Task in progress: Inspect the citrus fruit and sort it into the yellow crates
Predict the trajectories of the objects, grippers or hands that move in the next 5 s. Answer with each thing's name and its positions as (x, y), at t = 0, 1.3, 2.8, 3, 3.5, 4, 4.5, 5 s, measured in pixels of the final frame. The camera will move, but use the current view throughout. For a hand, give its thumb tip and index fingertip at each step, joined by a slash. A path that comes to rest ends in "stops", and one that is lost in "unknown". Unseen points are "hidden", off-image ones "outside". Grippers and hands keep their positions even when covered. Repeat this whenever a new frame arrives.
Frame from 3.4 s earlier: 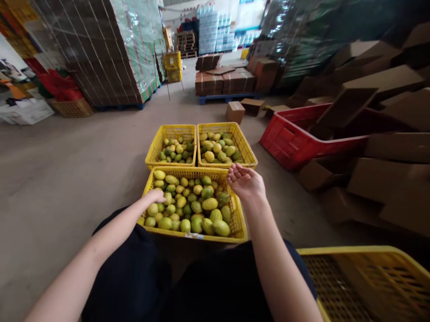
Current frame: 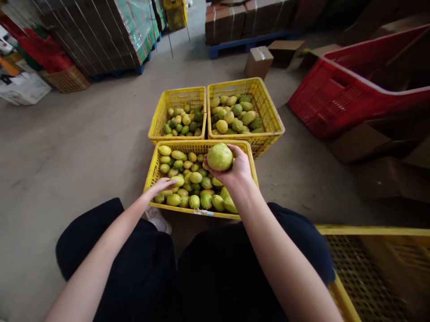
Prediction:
large yellow-green citrus fruit: (220, 157) (216, 143) (208, 145) (207, 146) (208, 141) (195, 134) (186, 139) (164, 140)
oval yellow-green citrus fruit: (177, 181) (190, 143) (181, 142) (176, 144) (180, 143) (181, 145) (184, 141) (188, 136)
left hand: (179, 182)/(177, 182) (176, 122)/(193, 115) (167, 121)/(182, 115) (165, 121)/(184, 118) (171, 128)/(181, 121) (174, 128)/(186, 119) (175, 129)/(179, 129) (150, 125)/(158, 123)
right hand: (226, 144)/(223, 145) (230, 127)/(221, 123) (217, 123)/(210, 122) (216, 124)/(204, 121) (228, 117)/(210, 124) (183, 138)/(185, 130) (177, 143)/(184, 127) (173, 148)/(185, 124)

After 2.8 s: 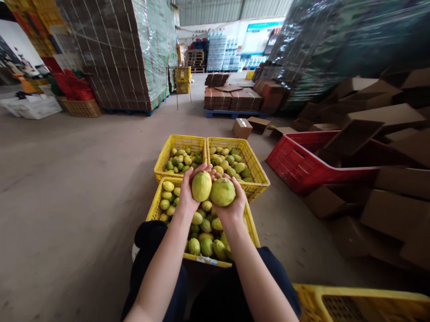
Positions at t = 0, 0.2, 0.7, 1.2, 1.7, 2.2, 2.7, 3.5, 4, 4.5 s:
large yellow-green citrus fruit: (223, 192) (226, 195) (222, 189) (214, 182) (205, 184) (188, 182) (190, 189) (190, 180) (179, 181) (144, 176)
oval yellow-green citrus fruit: (202, 186) (202, 189) (199, 186) (201, 188) (205, 186) (210, 184) (214, 189) (223, 187) (211, 198) (193, 239)
left hand: (192, 167)/(204, 166) (196, 170)/(210, 170) (192, 173)/(202, 169) (196, 174)/(205, 168) (195, 174)/(199, 175) (178, 168)/(186, 169) (180, 168)/(192, 179) (182, 171)/(194, 167) (171, 173)/(174, 165) (136, 174)/(138, 165)
right hand: (231, 177)/(226, 175) (233, 179)/(224, 175) (239, 174)/(224, 176) (205, 184)/(204, 177) (202, 188)/(205, 175) (197, 191)/(208, 174) (201, 196)/(209, 180) (230, 175)/(218, 173) (209, 183)/(205, 184) (185, 225)/(188, 226)

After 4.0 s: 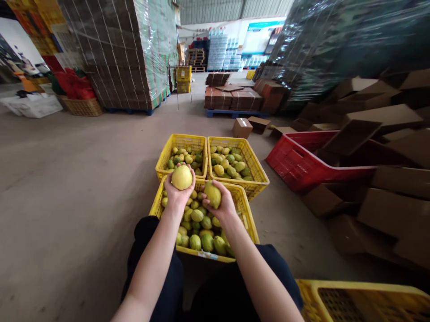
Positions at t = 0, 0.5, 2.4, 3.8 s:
large yellow-green citrus fruit: (181, 178) (148, 174) hidden hidden
oval yellow-green citrus fruit: (212, 195) (195, 234) hidden hidden
left hand: (173, 171)/(176, 163) (139, 172)/(141, 163) (189, 182)/(193, 188) (165, 309)/(174, 295)
right hand: (211, 181)/(207, 182) (187, 221)/(190, 222) (262, 183)/(259, 175) (205, 231)/(204, 227)

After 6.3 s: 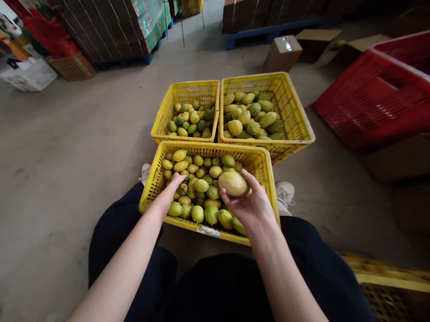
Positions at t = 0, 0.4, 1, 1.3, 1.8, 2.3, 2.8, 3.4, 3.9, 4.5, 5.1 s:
pale oblong citrus fruit: (233, 183) (229, 183) (216, 176) (225, 171) (223, 166) (217, 171) (230, 175) (224, 181) (220, 188) (216, 188) (214, 176)
green and yellow citrus fruit: hidden (185, 177) (191, 169) (200, 171) (195, 169) (190, 164) (180, 164) (174, 173) (172, 181) (172, 179) (176, 168)
right hand: (239, 169)/(234, 171) (232, 167)/(229, 171) (202, 183)/(220, 167) (213, 176)/(226, 157) (207, 177)/(220, 151) (206, 179)/(230, 161) (233, 160)/(226, 161) (225, 163)/(217, 166) (218, 167)/(209, 175) (216, 166)/(207, 174) (220, 164)/(210, 162)

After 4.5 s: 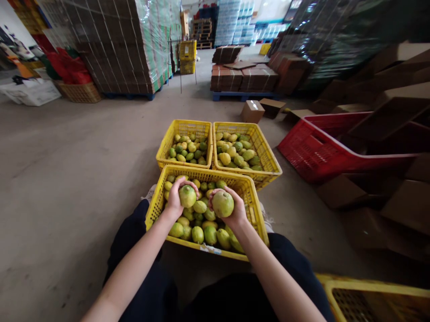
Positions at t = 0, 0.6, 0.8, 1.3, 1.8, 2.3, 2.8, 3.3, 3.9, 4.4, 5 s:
pale oblong citrus fruit: (223, 204) (219, 195) (220, 191) (220, 193) (215, 199) (203, 199) (193, 197) (204, 206) (198, 205) (194, 201) (197, 203)
green and yellow citrus fruit: (187, 196) (186, 188) (189, 186) (187, 186) (186, 189) (202, 216) (199, 218) (220, 202) (214, 203) (210, 207) (212, 212)
left hand: (185, 177)/(193, 187) (181, 181)/(189, 178) (183, 179)/(191, 178) (184, 176)/(191, 178) (185, 177)/(195, 183) (197, 191)/(206, 187) (189, 188)/(197, 191) (198, 188)/(208, 192) (192, 189)/(201, 198) (186, 189)/(195, 191) (190, 190)/(202, 197)
right hand: (222, 187)/(216, 192) (224, 186)/(216, 184) (224, 185)/(216, 183) (224, 187)/(216, 186) (215, 191)/(214, 190) (202, 193)/(199, 187) (207, 197)/(194, 213) (233, 187)/(220, 193) (222, 191)/(211, 196) (216, 194)/(205, 200) (217, 199)/(206, 203)

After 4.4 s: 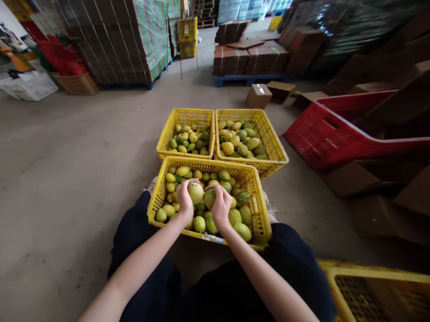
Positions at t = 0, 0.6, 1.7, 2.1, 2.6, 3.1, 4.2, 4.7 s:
pale oblong citrus fruit: (195, 192) (197, 194) (195, 187) (196, 184) (190, 186) (163, 171) (197, 216) hidden
green and yellow citrus fruit: (210, 199) (212, 204) (208, 205) (224, 194) (224, 197) (193, 188) hidden hidden
left hand: (187, 180)/(195, 182) (189, 181)/(202, 188) (189, 174)/(193, 178) (193, 173)/(201, 171) (185, 172)/(193, 169) (157, 165)/(160, 157) (195, 205)/(196, 204) unknown
right hand: (217, 185)/(206, 191) (217, 191)/(206, 195) (213, 190)/(206, 195) (228, 182)/(222, 182) (224, 184)/(221, 183) (196, 158)/(191, 163) (218, 189)/(217, 189) (222, 188)/(222, 188)

